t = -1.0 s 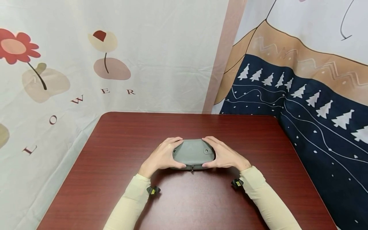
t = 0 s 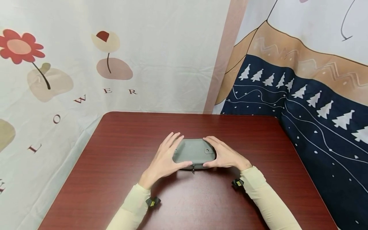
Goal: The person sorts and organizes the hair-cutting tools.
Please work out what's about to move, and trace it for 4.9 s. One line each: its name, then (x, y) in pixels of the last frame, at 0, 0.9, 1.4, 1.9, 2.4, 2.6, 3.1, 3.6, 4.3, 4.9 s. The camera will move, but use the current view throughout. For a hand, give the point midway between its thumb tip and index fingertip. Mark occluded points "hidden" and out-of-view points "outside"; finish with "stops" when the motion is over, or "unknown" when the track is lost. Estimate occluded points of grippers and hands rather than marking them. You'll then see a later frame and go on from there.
left hand: (182, 150) (190, 165) (187, 174) (186, 175) (183, 175) (183, 174) (185, 172) (183, 172) (179, 171) (171, 172)

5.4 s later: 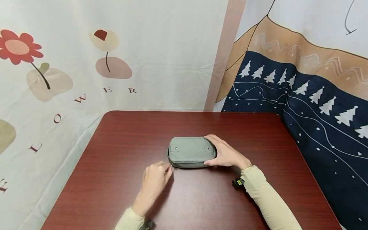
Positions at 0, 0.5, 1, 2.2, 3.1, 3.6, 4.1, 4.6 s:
left hand: (164, 170) (163, 168) (159, 163) (157, 161) (160, 164) (170, 166) (179, 168) (179, 168)

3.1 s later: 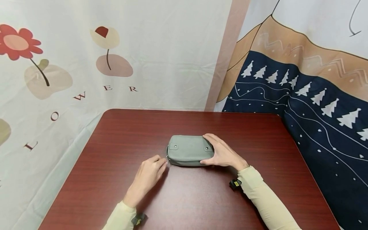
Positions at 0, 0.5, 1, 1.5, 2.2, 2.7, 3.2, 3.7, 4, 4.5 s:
left hand: (161, 164) (170, 166) (179, 168) (179, 168) (160, 157) stops

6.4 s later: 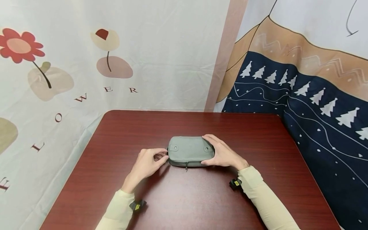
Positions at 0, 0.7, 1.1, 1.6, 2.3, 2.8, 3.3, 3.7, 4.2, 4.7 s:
left hand: (163, 156) (180, 169) (183, 170) (181, 167) (172, 167) (162, 167) (158, 161) (156, 155) (157, 150) (158, 146)

